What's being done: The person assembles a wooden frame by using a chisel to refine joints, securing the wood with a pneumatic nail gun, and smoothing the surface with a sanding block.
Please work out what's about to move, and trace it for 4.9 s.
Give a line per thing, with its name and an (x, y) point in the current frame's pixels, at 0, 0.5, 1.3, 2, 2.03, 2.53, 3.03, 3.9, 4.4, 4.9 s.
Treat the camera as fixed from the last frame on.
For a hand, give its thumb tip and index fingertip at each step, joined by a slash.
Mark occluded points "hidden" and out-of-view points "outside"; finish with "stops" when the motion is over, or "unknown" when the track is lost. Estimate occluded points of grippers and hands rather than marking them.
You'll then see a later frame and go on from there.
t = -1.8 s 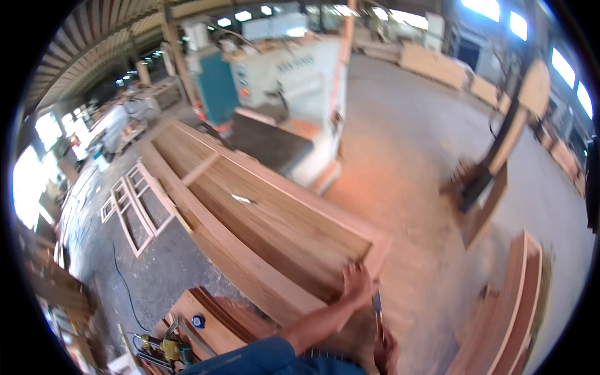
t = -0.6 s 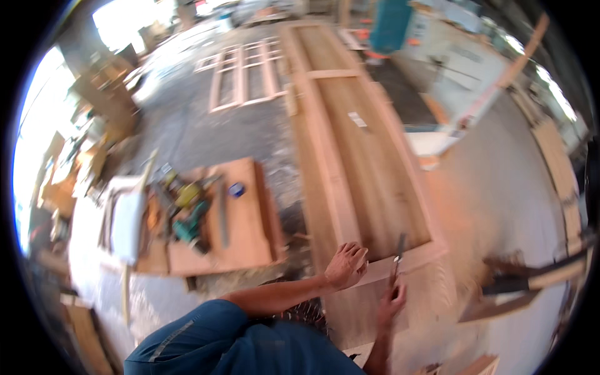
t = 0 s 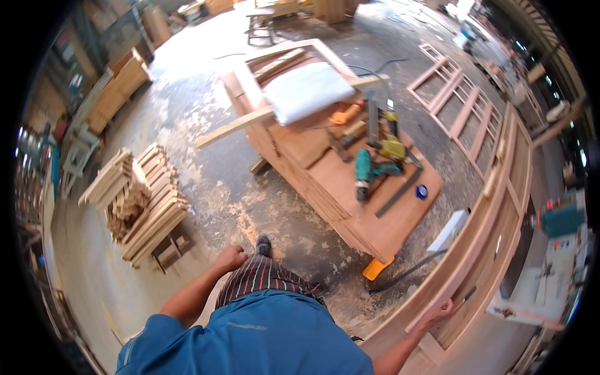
wood-handled chisel: (458, 305) (428, 292) hidden hidden hidden hidden hidden hidden hidden hidden
left hand: (246, 255)/(243, 252) (199, 227)/(201, 230) (156, 219)/(158, 224) (146, 162)/(146, 167) (146, 160)/(146, 166) (145, 99)/(146, 104) (158, 23)/(162, 24) (205, 10)/(205, 14) (209, 7)/(208, 11) (198, 20)/(196, 23)
right hand: (445, 302)/(447, 299) (340, 185)/(341, 182) (256, 109)/(258, 105) (192, 68)/(194, 69) (190, 67)/(192, 67) (198, 56)/(201, 57) (191, 36)/(193, 39) outside outside outside

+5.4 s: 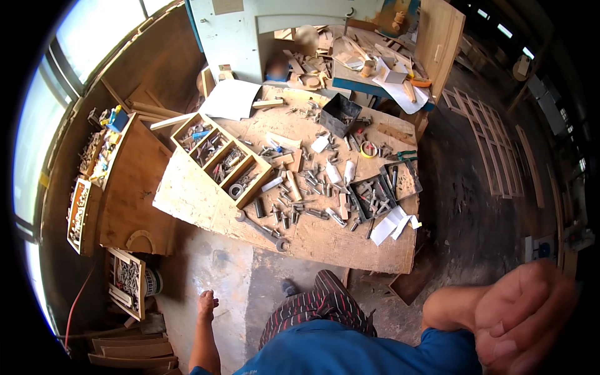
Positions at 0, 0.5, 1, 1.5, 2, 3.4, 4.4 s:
small piece of sandpaper: (383, 230) (383, 230) (383, 230) (383, 240) (385, 239) (374, 313) outside
left hand: (211, 290)/(214, 290) (232, 319)/(228, 315) (209, 268)/(211, 272) (204, 259)/(206, 263) (207, 263)/(209, 267) (358, 305)/(361, 303) (430, 371)/(425, 369)
right hand: outside (420, 146)/(431, 144) (389, 236)/(395, 235) (390, 238)/(407, 245) (385, 238)/(397, 244) (361, 312)/(372, 307) (436, 371)/(436, 371)

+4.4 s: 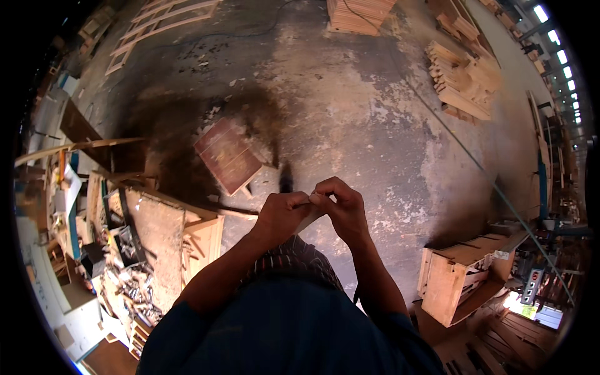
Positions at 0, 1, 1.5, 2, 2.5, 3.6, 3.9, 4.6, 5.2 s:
small piece of sandpaper: (310, 212) (314, 3) outside outside outside outside outside outside outside
left hand: (312, 205)/(310, 209) (304, 26)/(305, 29) (285, 2)/(285, 4) outside outside outside outside outside outside
right hand: (314, 198)/(316, 195) (311, 14)/(311, 16) outside outside outside outside outside outside outside

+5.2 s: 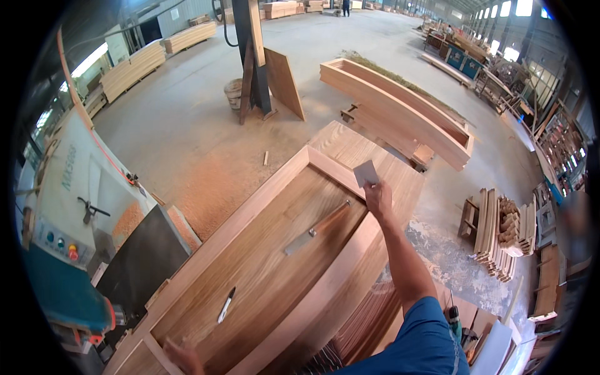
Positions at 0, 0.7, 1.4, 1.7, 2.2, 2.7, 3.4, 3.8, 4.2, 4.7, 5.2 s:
small piece of sandpaper: (367, 174) (334, 158) stops
long wooden frame with one crossbar: (173, 342) (178, 373) (229, 326) (226, 326) (225, 328) (224, 328) (224, 330) (224, 328) (222, 327) (219, 329) outside
left hand: (181, 339)/(168, 340) outside (176, 371)/outside (175, 371)/outside (176, 371)/outside (175, 373)/outside (177, 373)/(163, 374) (176, 372)/outside (172, 368)/(163, 374) (167, 365)/(159, 373) outside
right hand: (365, 181)/(366, 179) (350, 166)/(350, 168) (344, 169)/(344, 169) (342, 169)/(346, 169) (342, 171)/(342, 167) (340, 170)/(341, 167) (343, 170)/(343, 166) (341, 173)/(341, 168) (382, 155)/(390, 150) (380, 153)/(384, 157) (371, 161)/(373, 155)

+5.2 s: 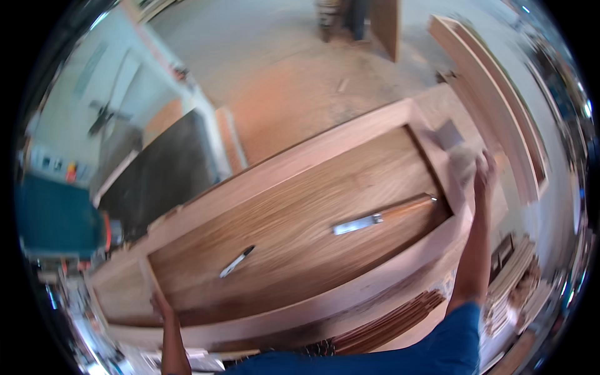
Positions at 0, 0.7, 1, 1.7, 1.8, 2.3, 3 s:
wood-handled chisel: (384, 216) (364, 226) (187, 312) (149, 334) (147, 334) (133, 331) (122, 321)
long wooden frame with one crossbar: (159, 286) (183, 249) (184, 257) stops
left hand: (153, 289)/(153, 292) (172, 281)/(170, 275) (156, 327)/(157, 320) outside (188, 374)/(193, 373) (134, 351)/(138, 350) (105, 314)/(106, 312)
right hand: (477, 160)/(479, 154) (340, 255)/(344, 234) (182, 330)/(180, 324) (151, 348)/(152, 347) (150, 349)/(151, 348) (134, 343)/(136, 342) (122, 334)/(123, 329)

